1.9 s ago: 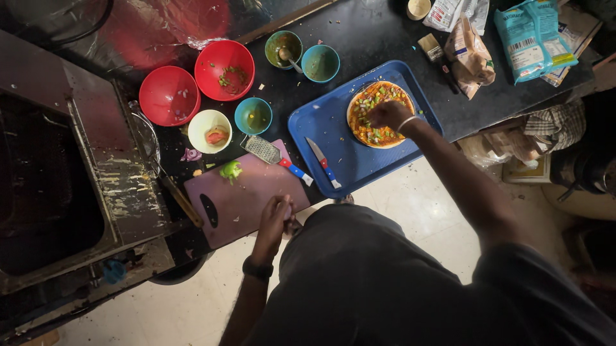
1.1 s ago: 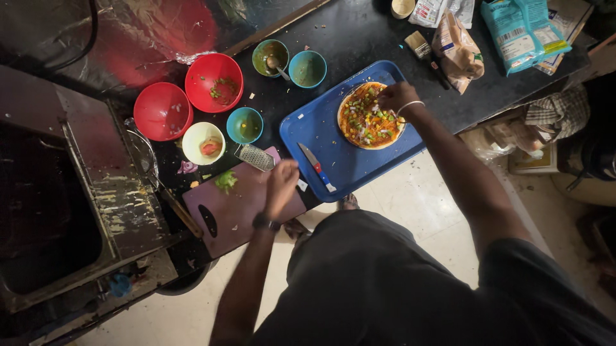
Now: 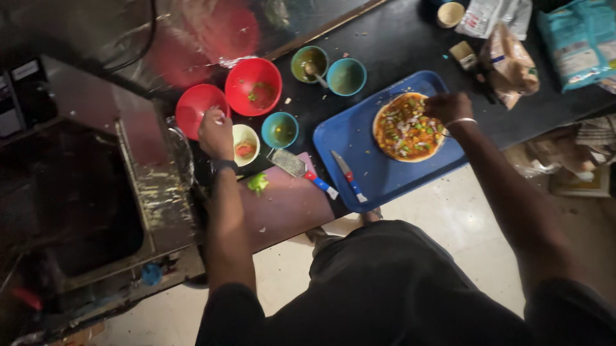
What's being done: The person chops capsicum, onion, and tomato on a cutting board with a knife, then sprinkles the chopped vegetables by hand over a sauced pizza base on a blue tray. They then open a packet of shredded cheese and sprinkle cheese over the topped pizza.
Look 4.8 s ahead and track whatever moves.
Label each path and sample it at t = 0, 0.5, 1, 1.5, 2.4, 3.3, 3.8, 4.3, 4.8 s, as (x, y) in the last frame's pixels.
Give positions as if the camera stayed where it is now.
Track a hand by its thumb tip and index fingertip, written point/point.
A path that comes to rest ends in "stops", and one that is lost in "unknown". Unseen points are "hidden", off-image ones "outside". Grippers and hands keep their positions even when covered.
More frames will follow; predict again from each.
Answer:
small knife with red and blue handle: (348, 176) (348, 176) (348, 176) (348, 176) (348, 176) (348, 170) (355, 177) (320, 203) (326, 202)
peeled red onion piece: (219, 118) (267, 124) (332, 180) (336, 196) (338, 190) (292, 198) (295, 197) (304, 193) (298, 202)
left hand: (226, 111)/(220, 106) (284, 126)/(277, 110) (339, 188)/(337, 173) (343, 202)/(341, 188) (345, 200)/(340, 179) (298, 206)/(288, 190) (293, 198)/(285, 189) (298, 197)/(302, 191) (295, 194)/(288, 191)
right hand: (419, 109)/(423, 98) (435, 111)/(439, 102) (418, 136)/(416, 131) (406, 92)/(403, 87) (415, 115)/(410, 105) (356, 170)/(358, 162) (363, 182)/(366, 172) (336, 205)/(335, 197) (335, 206)/(338, 190)

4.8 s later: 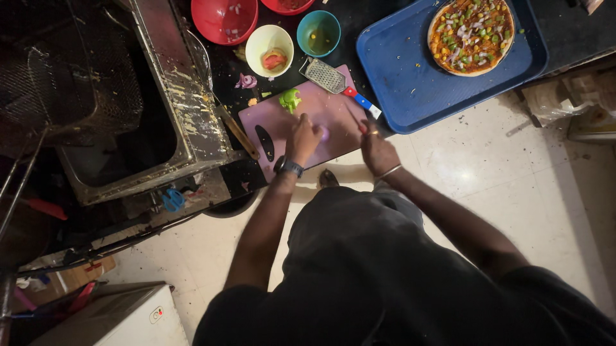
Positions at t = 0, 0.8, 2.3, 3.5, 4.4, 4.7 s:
small knife with red and blue handle: (362, 127) (358, 130) (359, 144) (350, 140) (344, 139) (343, 136)
peeled red onion piece: (321, 134) (330, 126) (326, 138) (327, 139) (323, 132) (319, 129)
left hand: (318, 125)/(309, 122) (330, 130)/(335, 117) (321, 138)/(330, 137) (319, 139)/(323, 129) (313, 141)/(317, 132) (313, 140)/(319, 131)
right hand: (362, 138)/(366, 121) (368, 143)/(362, 132) (378, 152)/(359, 144) (357, 150)/(360, 148) (348, 145)/(343, 140) (346, 147)/(343, 142)

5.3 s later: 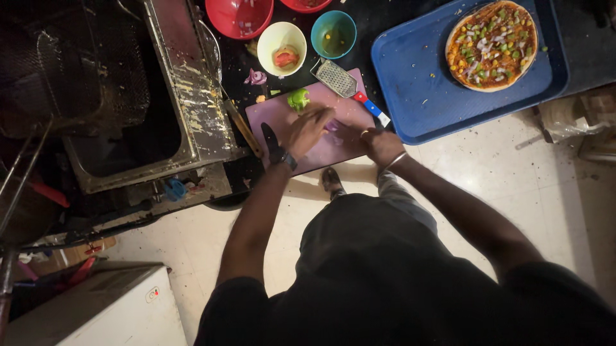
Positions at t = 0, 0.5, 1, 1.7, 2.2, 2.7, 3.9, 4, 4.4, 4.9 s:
small knife with red and blue handle: (359, 132) (358, 138) (348, 135) (354, 147) (362, 145) (367, 147) (352, 143) stops
peeled red onion piece: (329, 126) (338, 134) (339, 132) (340, 130) (340, 131) (340, 133) (339, 127) stops
left hand: (327, 132)/(331, 113) (336, 130)/(340, 125) (337, 131)/(339, 129) (336, 133)/(339, 130) (334, 134)/(346, 129) (339, 134)/(343, 128) (333, 131)/(339, 128) stops
right hand: (363, 143)/(365, 141) (361, 150)/(355, 132) (354, 156)/(351, 134) (359, 161)/(355, 139) (366, 160)/(368, 156) (374, 164)/(369, 154) (357, 158)/(353, 139) stops

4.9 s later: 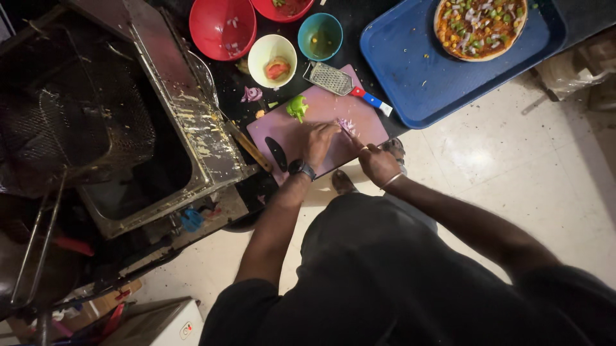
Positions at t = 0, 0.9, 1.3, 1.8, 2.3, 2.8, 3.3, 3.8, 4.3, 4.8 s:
small knife with red and blue handle: (357, 142) (356, 140) (354, 139) (371, 138) (370, 146) (366, 142) (372, 148) (363, 155) stops
left hand: (333, 130)/(340, 126) (334, 129)/(337, 124) (331, 129)/(335, 126) (333, 133)/(335, 126) (339, 142)/(343, 137) (339, 141)/(342, 139) (341, 140)/(340, 138) (341, 139)/(343, 137) (338, 139)/(342, 137) (339, 137)/(338, 136)
right hand: (362, 154)/(354, 135) (360, 149)/(351, 131) (358, 153)/(352, 139) (377, 152)/(370, 139) (378, 156)/(378, 152) (381, 156)/(378, 151) (384, 157)/(374, 148) (367, 165)/(360, 146) stops

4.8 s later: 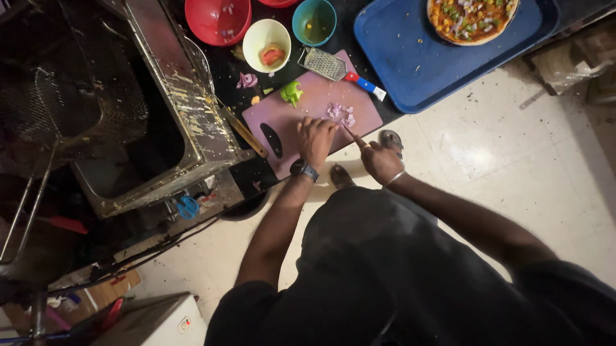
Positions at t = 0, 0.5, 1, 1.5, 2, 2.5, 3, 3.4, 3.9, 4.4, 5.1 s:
small knife with red and blue handle: (359, 141) (352, 137) (387, 48) stops
handful of chopped red onion: (341, 114) (341, 114) (341, 114) (342, 117) (347, 130) (456, 31) outside outside (479, 9) outside outside
left hand: (335, 127)/(334, 126) (334, 125)/(332, 125) (312, 130)/(309, 121) (314, 169)/(312, 163) (320, 167)/(319, 163) (323, 158)/(322, 154) (347, 136)/(342, 129) (346, 142)/(341, 137) (338, 149)/(341, 141) (336, 138)/(334, 132) (337, 141)/(334, 132)
right hand: (363, 153)/(354, 131) (359, 147)/(350, 132) (362, 103)/(355, 89) (346, 130)/(335, 121) (348, 143)/(340, 139) (451, 20)/(448, 28) outside (424, 4)/(425, 3) (465, 15)/(462, 13) outside (449, 17)/(447, 5)

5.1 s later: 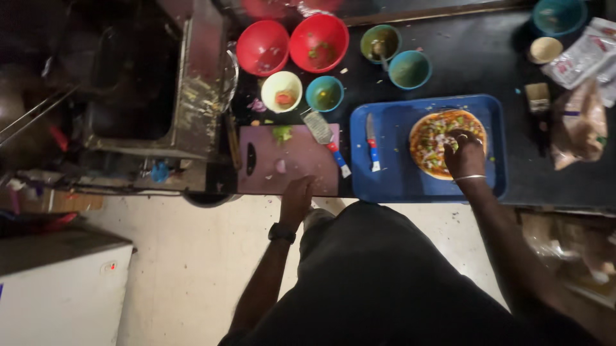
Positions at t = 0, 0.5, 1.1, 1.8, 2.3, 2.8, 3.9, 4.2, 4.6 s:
small knife with red and blue handle: (372, 142) (372, 142) (372, 142) (372, 142) (376, 145) (380, 147) (322, 171) (323, 166) (328, 171)
peeled red onion piece: (281, 166) (276, 152) (270, 136) (269, 54) stops
green capsicum piece: (282, 134) (282, 134) (282, 134) (295, 141) (323, 48) (323, 48) hidden hidden hidden
red tomato piece: (284, 98) (286, 100) (306, 119) (320, 146) (328, 163) (324, 163) (319, 159) stops
left hand: (310, 187)/(312, 178) (292, 172)/(292, 159) (284, 145)/(270, 126) (297, 93)/(282, 77) (320, 179)/(319, 153) (322, 169)/(328, 151) (316, 168)/(316, 156) (319, 162)/(316, 149) (319, 161)/(316, 142)
right hand: (444, 142)/(446, 133) (294, 103)/(288, 92) (312, 125)/(316, 118) (297, 155)/(293, 143) (354, 86)/(376, 70) (386, 159)/(393, 152) (327, 192)/(327, 172) (328, 188)/(330, 166) (336, 192)/(337, 172)

